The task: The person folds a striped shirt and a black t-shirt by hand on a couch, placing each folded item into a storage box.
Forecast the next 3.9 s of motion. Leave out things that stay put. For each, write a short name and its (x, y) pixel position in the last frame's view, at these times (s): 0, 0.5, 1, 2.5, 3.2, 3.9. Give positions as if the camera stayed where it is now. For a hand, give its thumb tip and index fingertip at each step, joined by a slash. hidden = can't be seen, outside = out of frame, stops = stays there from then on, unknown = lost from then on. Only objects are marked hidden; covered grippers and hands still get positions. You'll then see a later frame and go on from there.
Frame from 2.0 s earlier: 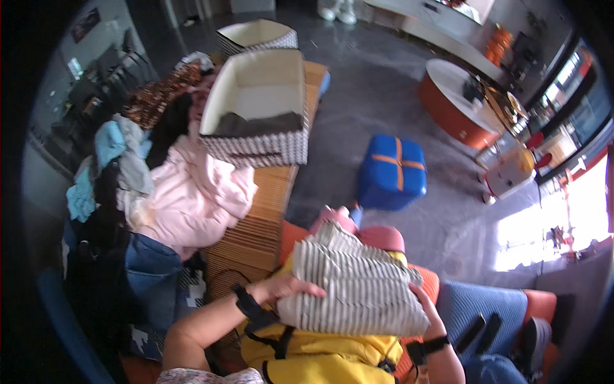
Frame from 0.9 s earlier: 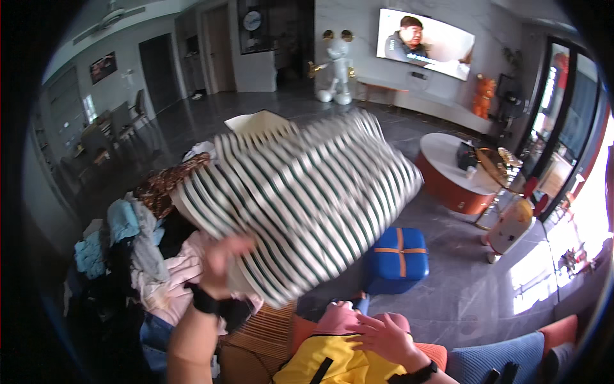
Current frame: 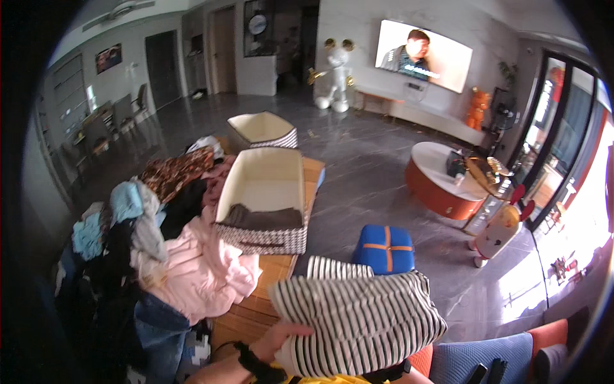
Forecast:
striped shirt: (357, 319) (220, 162) (263, 210) stops
black t-shirt with white logo: (107, 298) (107, 298) (107, 298) (107, 298) (134, 277) (357, 347)
left hand: (305, 324)/(311, 315) (202, 178)/(206, 165) (231, 204)/(235, 204) (140, 312)/(134, 309) (83, 269)/(87, 248) (319, 361)/(302, 308)
right hand: (339, 338)/(335, 325) (374, 330)/(371, 329) (384, 327)/(380, 326) (390, 315)/(391, 315) (362, 320)/(357, 316) (366, 382)/(354, 379)

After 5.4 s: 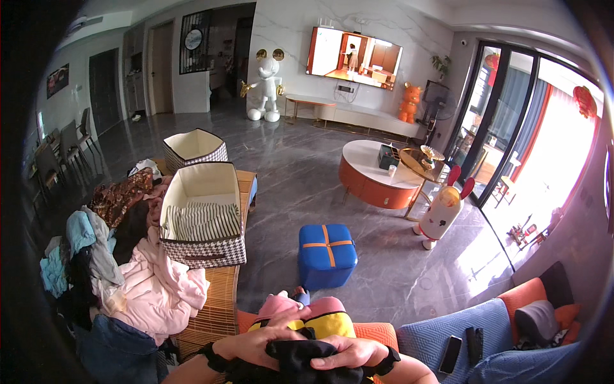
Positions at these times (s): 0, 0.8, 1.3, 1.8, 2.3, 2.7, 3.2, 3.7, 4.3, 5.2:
black t-shirt with white logo: (299, 359) (283, 314) (272, 248) (267, 276) (259, 272) (268, 273) (294, 311) (295, 343) (297, 337) (299, 332)
left hand: (292, 354)/(306, 324) (205, 297)/(201, 287) (152, 209)/(157, 193) (164, 194)/(167, 205) (143, 178)/(151, 174) (148, 184)/(156, 181) (144, 305)/(152, 308) (182, 358)/(181, 361) (217, 350)/(215, 347) (206, 343)/(207, 339)
right hand: (318, 358)/(301, 354) (377, 270)/(367, 260) (419, 210)/(412, 200) (416, 213)/(407, 212) (379, 282)/(381, 280) (390, 262)/(391, 263) (451, 324)/(443, 319) (403, 331)/(398, 326) (380, 330)/(390, 319) (393, 330)/(394, 330)

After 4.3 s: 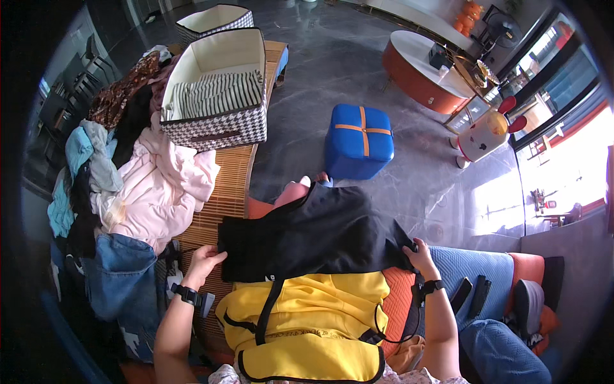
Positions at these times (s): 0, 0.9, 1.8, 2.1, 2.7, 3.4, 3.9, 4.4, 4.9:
black t-shirt with white logo: (315, 238) (318, 233) (298, 244) (323, 247) (331, 247) (344, 253) (336, 254) (311, 252) (313, 251)
left hand: (223, 251)/(221, 247) (211, 244)/(212, 239) (154, 222)/(152, 217) (257, 238)/(255, 220) (284, 284)/(278, 253) (272, 266)/(272, 260) (278, 272)/(274, 268) (257, 282)/(246, 280) (247, 273)/(244, 269)
right hand: (401, 245)/(413, 234) (415, 249)/(415, 249) (416, 278)/(418, 266) (407, 283)/(409, 267) (369, 264)/(378, 267) (394, 297)/(399, 299) (318, 201)/(333, 188) (291, 191)/(303, 183) (305, 192)/(314, 186)

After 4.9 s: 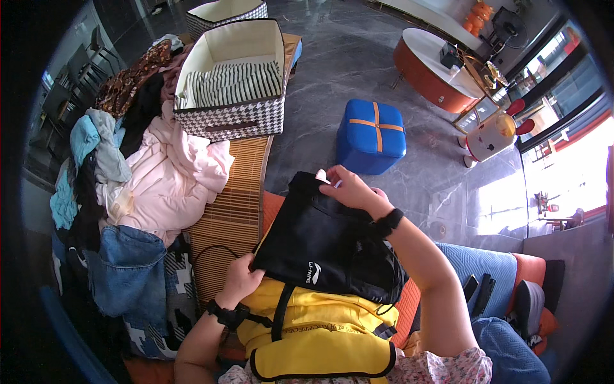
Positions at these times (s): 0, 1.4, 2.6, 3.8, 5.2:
black t-shirt with white logo: (328, 245) (338, 246) (316, 239) (310, 243) (333, 240)
left hand: (260, 266)/(257, 262) (275, 270)/(266, 274) (282, 256)/(271, 244) (284, 304)/(298, 255) (288, 224)/(277, 225)
right hand: (322, 185)/(330, 180) (393, 259)/(392, 256) (354, 265)/(345, 252) (310, 289)/(294, 276) (374, 230)/(385, 226)

